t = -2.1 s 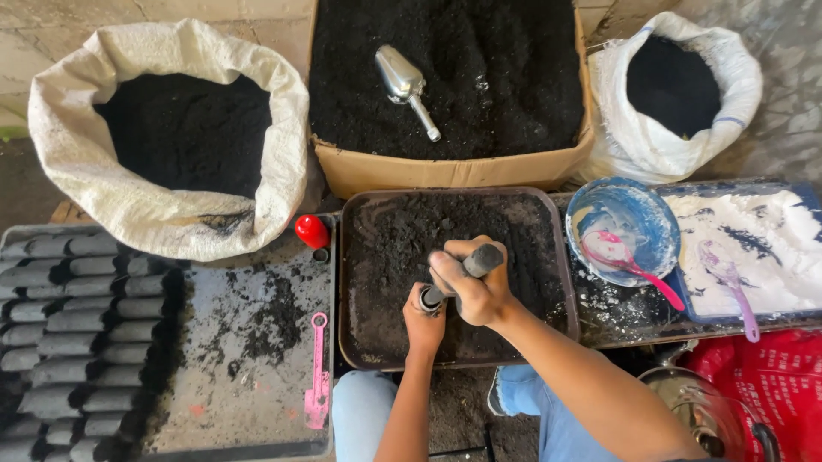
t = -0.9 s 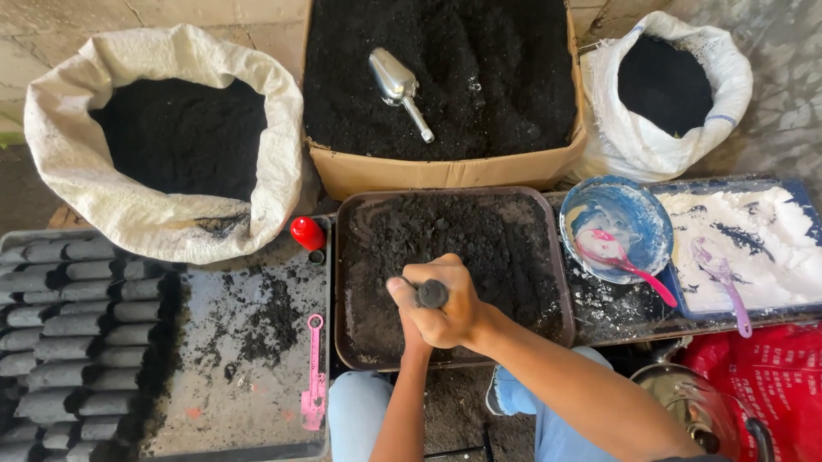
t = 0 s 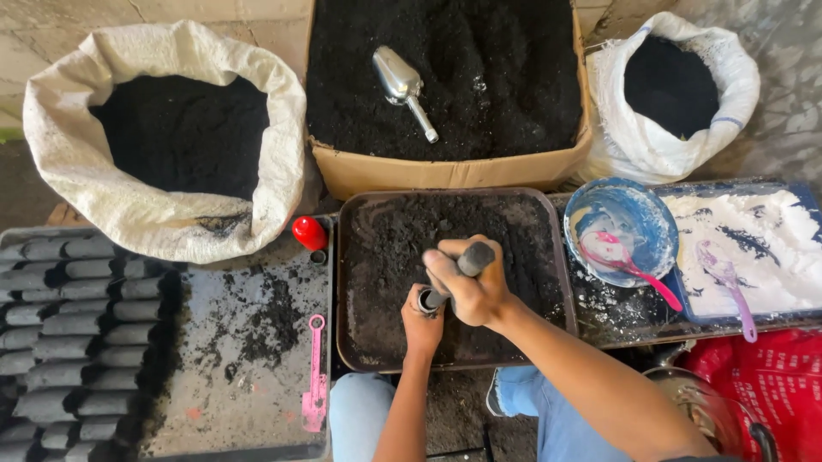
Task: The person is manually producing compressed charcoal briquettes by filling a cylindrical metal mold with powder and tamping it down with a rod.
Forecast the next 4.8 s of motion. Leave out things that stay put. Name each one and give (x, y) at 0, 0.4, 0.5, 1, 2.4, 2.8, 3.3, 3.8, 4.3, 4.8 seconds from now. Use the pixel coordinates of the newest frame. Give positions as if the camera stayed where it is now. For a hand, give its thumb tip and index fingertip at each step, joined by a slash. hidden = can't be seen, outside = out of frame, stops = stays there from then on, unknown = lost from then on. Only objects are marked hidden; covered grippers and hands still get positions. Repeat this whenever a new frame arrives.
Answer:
dark tamping rod: (456, 277) (452, 278) (454, 282) (443, 292) (454, 283) (454, 288) (520, 304) (526, 315) (517, 318) (516, 322)
left hand: (442, 296)/(436, 295) (440, 300)/(435, 297) (440, 302)/(436, 295) (439, 301)/(436, 292) (439, 303)/(437, 294) (443, 304)/(429, 288) (422, 293)/(449, 300) (430, 284)/(435, 283) stops
right hand: (426, 250)/(452, 296) (422, 254)/(452, 296) (421, 255)/(451, 297) (415, 265)/(441, 304) (427, 259)/(451, 299) (429, 269)/(447, 302) (538, 304)/(525, 307) (576, 341)/(574, 319) (557, 329)/(567, 323) (554, 332)/(567, 329)

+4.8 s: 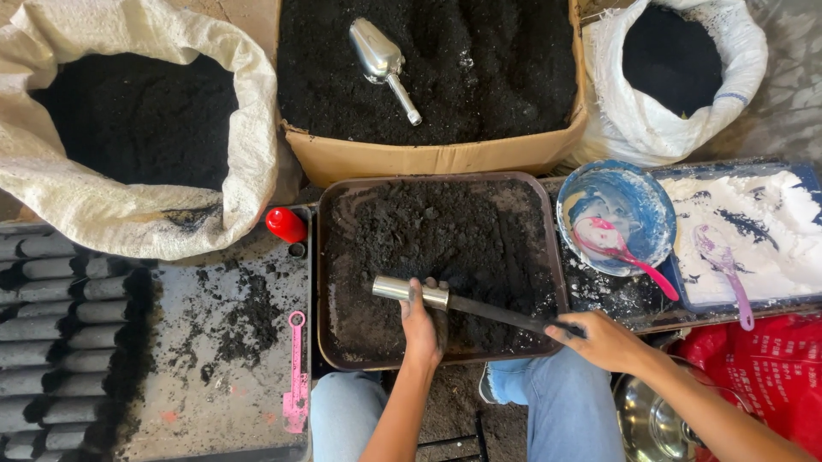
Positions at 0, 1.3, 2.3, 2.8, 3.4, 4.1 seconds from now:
cylindrical metal mold: (411, 293) (424, 295) (433, 291) (417, 278) (343, 227) (349, 227)
dark tamping rod: (505, 316) (500, 319) (517, 320) (545, 325) (504, 244) (480, 229)
left hand: (414, 277)/(415, 274) (426, 286)/(424, 285) (431, 283)/(442, 280) (424, 280)/(402, 279) (355, 224)/(319, 225) (388, 292)/(385, 267)
right hand: (544, 326)/(558, 322) (540, 338)/(550, 322) (565, 340)/(574, 327) (608, 346)/(620, 332) (545, 282)/(562, 283) (517, 267)/(530, 260)

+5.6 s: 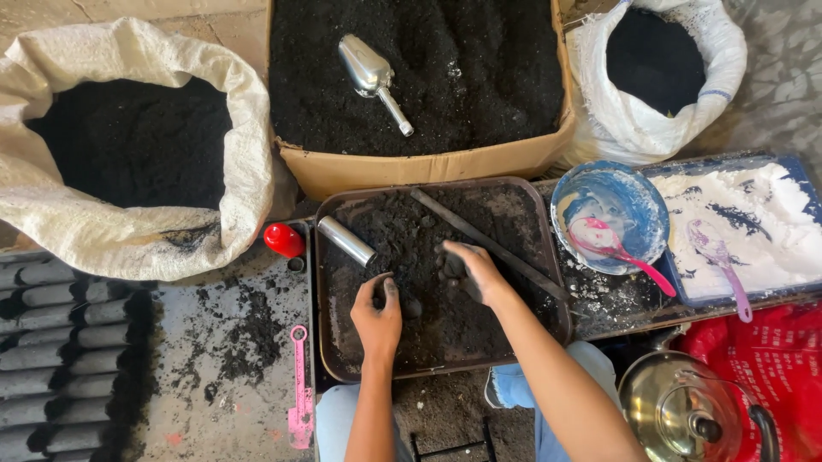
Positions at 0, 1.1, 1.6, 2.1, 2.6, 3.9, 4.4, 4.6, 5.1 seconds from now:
left hand: (383, 281)/(388, 272) (386, 280)/(390, 272) (387, 279)/(391, 271) (386, 280)/(390, 273) (391, 280)/(393, 272) (388, 278)/(393, 271) (373, 275)/(377, 267) stops
right hand: (441, 245)/(444, 250) (436, 263)/(443, 254) (412, 288)/(410, 252) (416, 261)/(434, 269) (426, 308)/(427, 257) (415, 264)/(430, 259) (429, 276)/(423, 260) (400, 299)/(393, 275) (429, 282)/(432, 269)

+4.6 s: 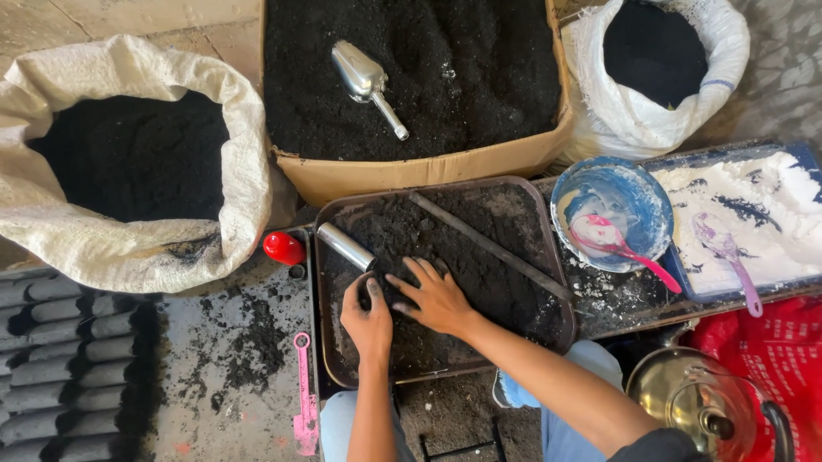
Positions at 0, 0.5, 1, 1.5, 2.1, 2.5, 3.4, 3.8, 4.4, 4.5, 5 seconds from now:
black charcoal briquette: (365, 296) (367, 294) (360, 292) (369, 291) (374, 293) (372, 294) (375, 294) (374, 293) (376, 294) (375, 294) (399, 298)
left hand: (366, 281)/(368, 273) (370, 282)/(372, 273) (365, 281)/(362, 271) (372, 280)/(372, 271) (379, 279)/(379, 271) (377, 280)/(377, 271) (380, 279)/(382, 270) (380, 280)/(382, 271) (381, 279)/(383, 271) (382, 279)/(383, 270) (404, 286)/(402, 274)
right hand: (398, 303)/(391, 279) (427, 285)/(430, 272) (442, 264)/(438, 257) (465, 262)/(463, 248) (415, 299)/(415, 269) (419, 263)/(432, 274) (423, 286)/(425, 256) (434, 264)/(434, 258) (437, 289)/(434, 266) (435, 284)/(431, 274) (427, 275)/(434, 237)

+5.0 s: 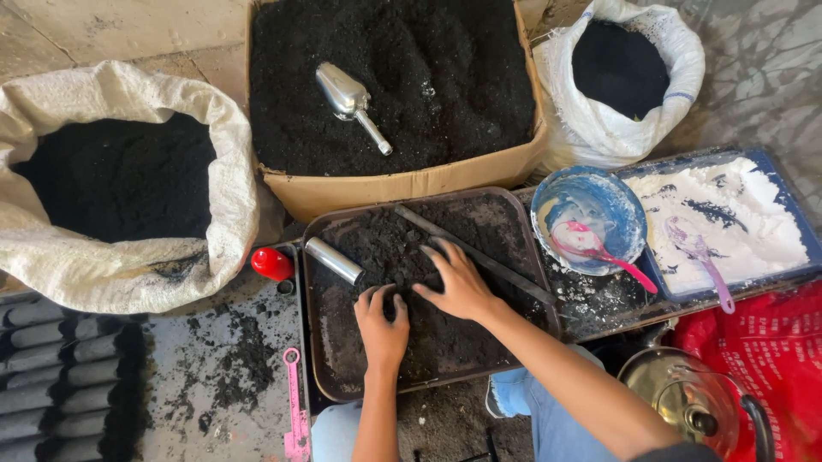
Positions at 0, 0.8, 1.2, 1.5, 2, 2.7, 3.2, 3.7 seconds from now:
black charcoal briquette: (389, 308) (378, 309) hidden hidden hidden (491, 273) (488, 276) (687, 203)
left hand: (394, 296)/(392, 284) (383, 303)/(374, 282) (402, 296)/(394, 274) (413, 294)/(409, 273) (431, 297)/(427, 271) (434, 304)/(429, 287) (440, 302)/(437, 287) (440, 303)/(437, 288)
right hand: (416, 285)/(422, 247) (399, 278)/(408, 270) (431, 320)/(422, 279) (430, 295)/(422, 271) (444, 287)/(429, 257) (478, 269)/(476, 259) (476, 278)/(465, 263) (661, 208)/(666, 198)

